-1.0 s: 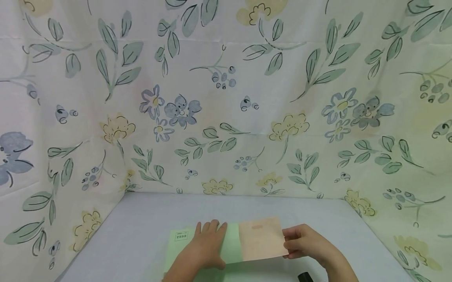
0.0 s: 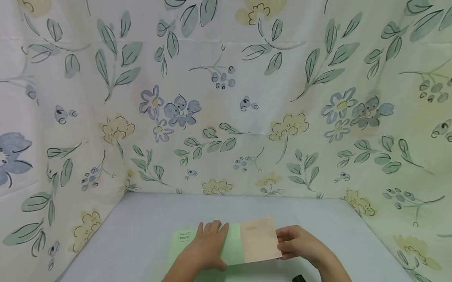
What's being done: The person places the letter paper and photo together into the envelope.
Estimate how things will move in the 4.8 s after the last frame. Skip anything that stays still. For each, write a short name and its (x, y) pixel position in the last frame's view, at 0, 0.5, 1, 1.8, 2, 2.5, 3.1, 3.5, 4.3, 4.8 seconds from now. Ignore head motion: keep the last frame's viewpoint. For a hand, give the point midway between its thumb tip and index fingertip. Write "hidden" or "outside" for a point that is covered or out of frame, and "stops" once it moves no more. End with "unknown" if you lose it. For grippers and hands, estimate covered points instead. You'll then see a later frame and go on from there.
folded pink letter paper with photo: (256, 240) (253, 241) (253, 242) (249, 244) (248, 245) (247, 245) (250, 241) stops
right hand: (275, 244) (270, 246) (271, 246) (261, 248) (259, 248) (258, 248) (266, 244) (259, 247) (253, 245) (260, 238)

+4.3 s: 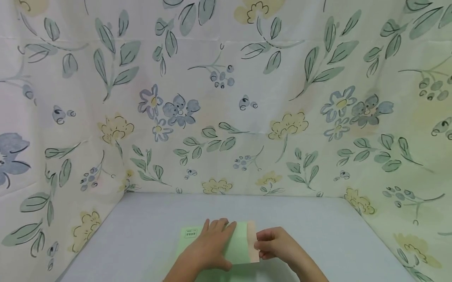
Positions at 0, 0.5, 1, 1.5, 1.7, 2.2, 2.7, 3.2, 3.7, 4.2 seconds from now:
light green envelope: (213, 244) (212, 244) (212, 244) (212, 244) (213, 244) (217, 246) (220, 250) (220, 251) (218, 251) (219, 255)
left hand: (234, 247) (232, 247) (232, 247) (233, 247) (233, 247) (236, 249) (240, 256) (241, 255) (238, 253) (241, 260)
right hand: (253, 244) (260, 238) (258, 235) (257, 235) (256, 235) (252, 239) (244, 239) (244, 234) (265, 224) (275, 219)

